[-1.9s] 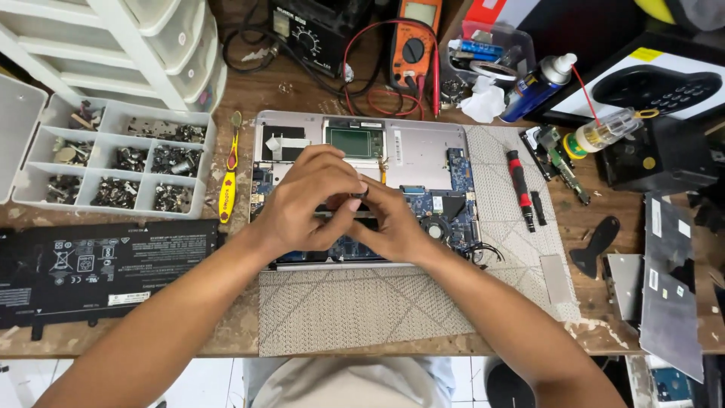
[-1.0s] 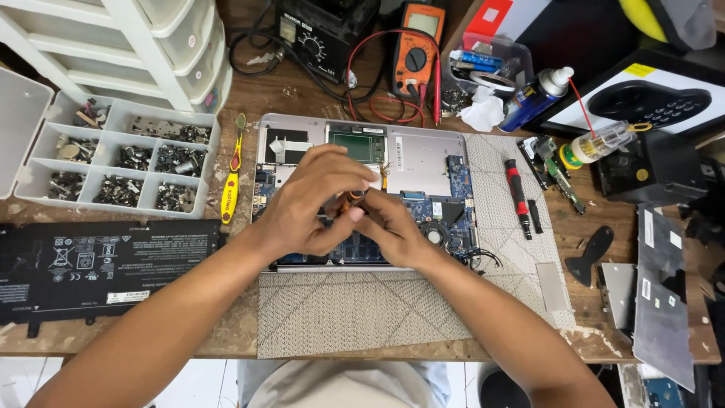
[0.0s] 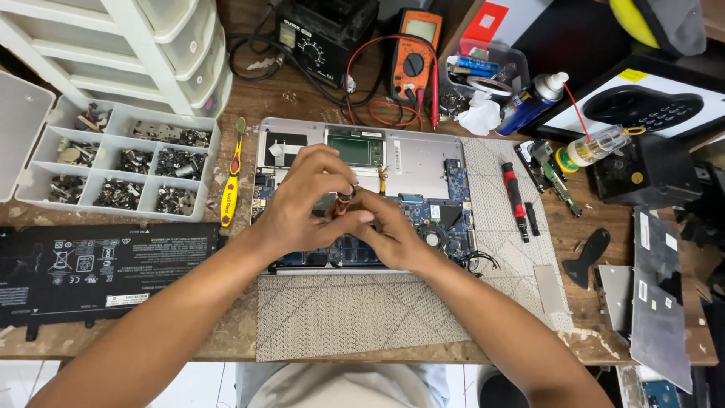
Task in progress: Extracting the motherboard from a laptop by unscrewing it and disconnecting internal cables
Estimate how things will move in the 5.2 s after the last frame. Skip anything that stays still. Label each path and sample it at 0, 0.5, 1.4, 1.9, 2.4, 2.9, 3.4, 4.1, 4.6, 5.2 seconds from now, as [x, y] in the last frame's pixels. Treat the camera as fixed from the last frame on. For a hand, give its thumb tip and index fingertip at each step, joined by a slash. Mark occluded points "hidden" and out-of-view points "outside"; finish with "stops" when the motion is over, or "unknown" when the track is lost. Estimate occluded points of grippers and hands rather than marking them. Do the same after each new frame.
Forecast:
orange and black screwdriver: [342, 204] [343, 202] [356, 194] [346, 196] [357, 188] [373, 182] [383, 180] [381, 174] [467, 185] [485, 205]
left hand: [366, 206]/[355, 193] [365, 208]/[355, 191] [365, 194]/[368, 177] [364, 205]/[352, 183] [364, 205]/[357, 154] [352, 230]/[323, 220] [339, 227]/[328, 230] [364, 216]/[348, 212] [379, 245]/[380, 214] [373, 226]/[360, 199]
right hand: [351, 217]/[338, 214] [349, 218]/[336, 212] [345, 218]/[340, 204] [341, 222]/[347, 208] [348, 214]/[345, 210] [361, 197]/[362, 188] [370, 190]/[370, 182] [366, 195]/[371, 186] [464, 202]/[463, 150] [482, 215]/[483, 178]

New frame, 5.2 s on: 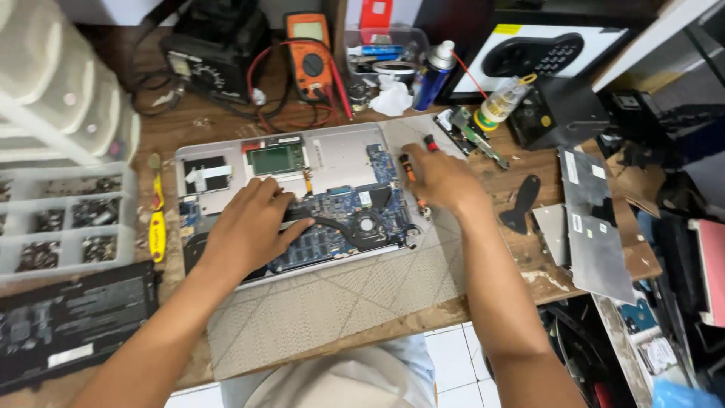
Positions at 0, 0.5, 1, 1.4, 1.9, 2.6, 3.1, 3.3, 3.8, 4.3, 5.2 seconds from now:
blue laptop motherboard with two fans: [312, 229] [312, 229] [312, 229] [312, 229] [312, 229] [312, 229] [312, 229] [312, 229] [312, 229] [312, 229] [284, 231]
left hand: [304, 224]/[288, 201] [293, 204]/[287, 201] [295, 198]/[286, 200] [294, 202]/[287, 201] [293, 203]/[287, 200] [296, 200]/[288, 201] [293, 197]/[285, 201] [268, 205]/[260, 216] [244, 216]/[232, 216] [247, 204]/[236, 212] [238, 196]/[223, 215]
right hand: [410, 189]/[405, 154] [334, 202]/[333, 194] [326, 205]/[322, 194] [340, 190]/[331, 191] [340, 198]/[334, 192] [333, 190]/[326, 191] [325, 192]/[325, 194] [325, 191]/[326, 196] [318, 190]/[327, 197] [315, 189]/[326, 198] [317, 273]/[287, 197]

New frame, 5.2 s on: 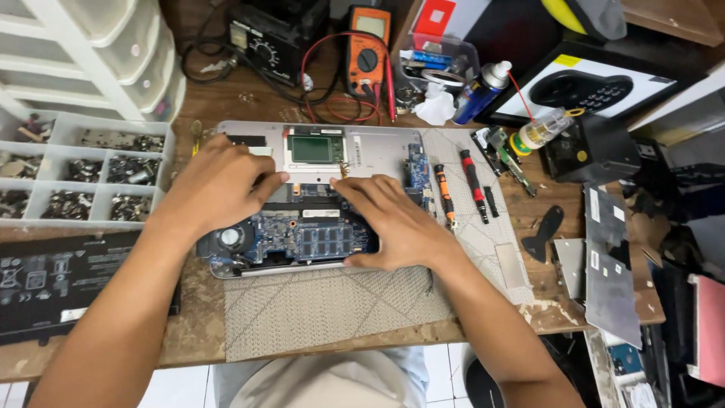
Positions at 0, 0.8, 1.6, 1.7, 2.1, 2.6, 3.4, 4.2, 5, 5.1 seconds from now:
blue laptop motherboard with two fans: [318, 220] [339, 183] [346, 185] [343, 189] [341, 176] [338, 166] [332, 160] [334, 153] [344, 157] [351, 170]
left hand: [283, 178]/[263, 194] [286, 150]/[278, 106] [312, 225]/[324, 136] [308, 224]/[326, 138] [301, 210]/[311, 122] [302, 203]/[296, 111] [295, 197]/[292, 108] [303, 193]/[279, 97] [321, 203]/[290, 108] [323, 210]/[302, 117]
right hand: [347, 268]/[332, 187] [366, 231]/[376, 148] [379, 234]/[383, 153] [375, 233]/[378, 155] [380, 219]/[403, 138] [475, 131]/[472, 118] [444, 151]/[447, 129] [507, 118]/[457, 122] [435, 196]/[417, 223] [415, 202]/[393, 239]

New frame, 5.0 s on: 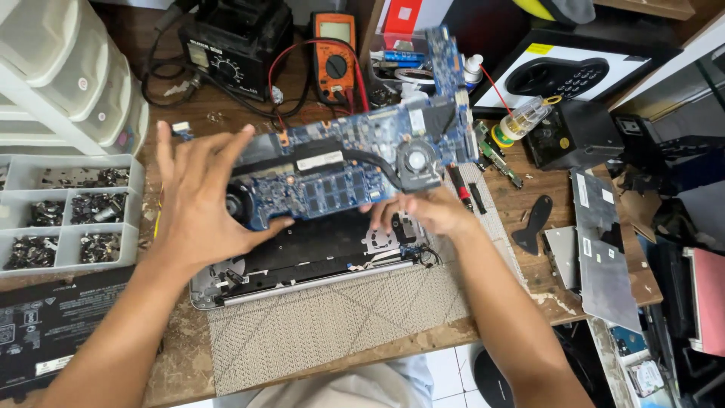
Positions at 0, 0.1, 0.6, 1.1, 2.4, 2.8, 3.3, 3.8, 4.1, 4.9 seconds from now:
blue laptop motherboard with two fans: [319, 169] [329, 180] [355, 176] [462, 143] [414, 166] [416, 171] [482, 213] [507, 242] [511, 255] [534, 251]
left hand: [294, 222]/[248, 130] [297, 229]/[262, 137] [307, 252]/[275, 149] [283, 201]/[280, 166] [279, 202]/[277, 200] [277, 209]/[279, 202] [294, 213]/[297, 212] [286, 208]/[287, 209] [293, 205]/[295, 202] [455, 196]/[454, 175]
right hand: [411, 205]/[396, 233] [391, 212]/[376, 250] [368, 199]/[355, 219] [459, 173]/[438, 164] [439, 187]/[410, 204] [437, 199]/[415, 198] [503, 243]/[479, 238] [523, 262]/[496, 279] [526, 276]/[495, 297] [536, 306]/[520, 309]

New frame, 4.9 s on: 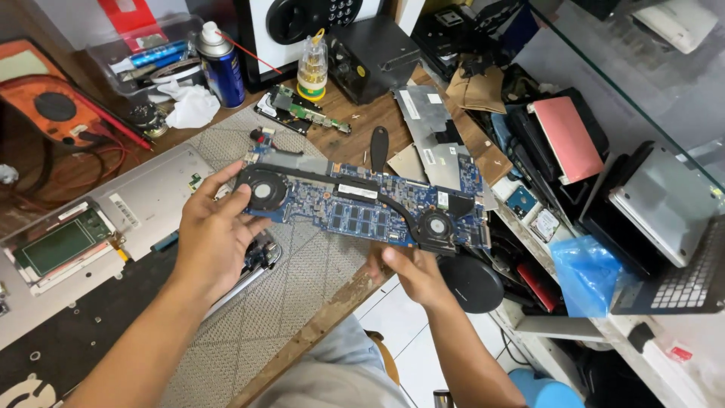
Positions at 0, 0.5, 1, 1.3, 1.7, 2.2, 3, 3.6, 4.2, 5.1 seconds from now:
blue laptop motherboard with two fans: [356, 199] [349, 179] [379, 177] [392, 184] [409, 174] [406, 156] [381, 148] [400, 164] [453, 155] [447, 155]
silver optical drive: [408, 164] [408, 164] [408, 164] [408, 164] [408, 164] [408, 164] [408, 164] [408, 164] [408, 164] [420, 190]
long grey metal sheet with labels: [436, 138] [436, 138] [436, 138] [436, 138] [436, 138] [459, 131] [435, 127] [398, 92] stops
left hand: [246, 190]/[244, 165] [239, 156]/[238, 134] [294, 137]/[288, 119] [306, 157]/[301, 140] [329, 162]/[318, 146] [330, 146]/[322, 124] [289, 136]/[283, 114] [316, 145]/[312, 122] [409, 127]/[376, 105] [427, 228]/[418, 150]
right hand: [383, 248]/[374, 257] [487, 216]/[457, 207] [477, 223]/[483, 216] [498, 210]/[496, 209] [516, 180]/[507, 182] [513, 165]/[510, 163] [487, 192]/[521, 162] [508, 188]/[492, 173] [534, 206]/[531, 203] [505, 200]/[516, 204]

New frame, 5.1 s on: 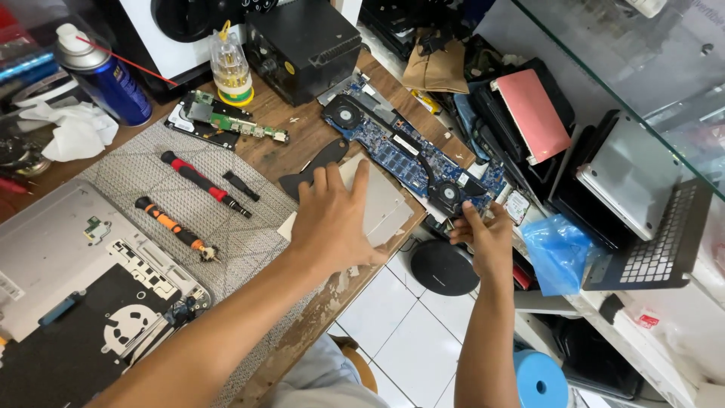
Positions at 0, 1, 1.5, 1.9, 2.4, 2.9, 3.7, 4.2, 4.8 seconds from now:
silver optical drive: [372, 204] [130, 330] outside outside outside outside hidden hidden hidden
left hand: [380, 254]/[362, 164] [243, 344]/[157, 234] outside outside outside outside outside unknown
right hand: [467, 203]/[481, 203] [283, 255]/[269, 243] [126, 345]/[112, 317] outside/[26, 375] outside/[11, 403] outside outside unknown

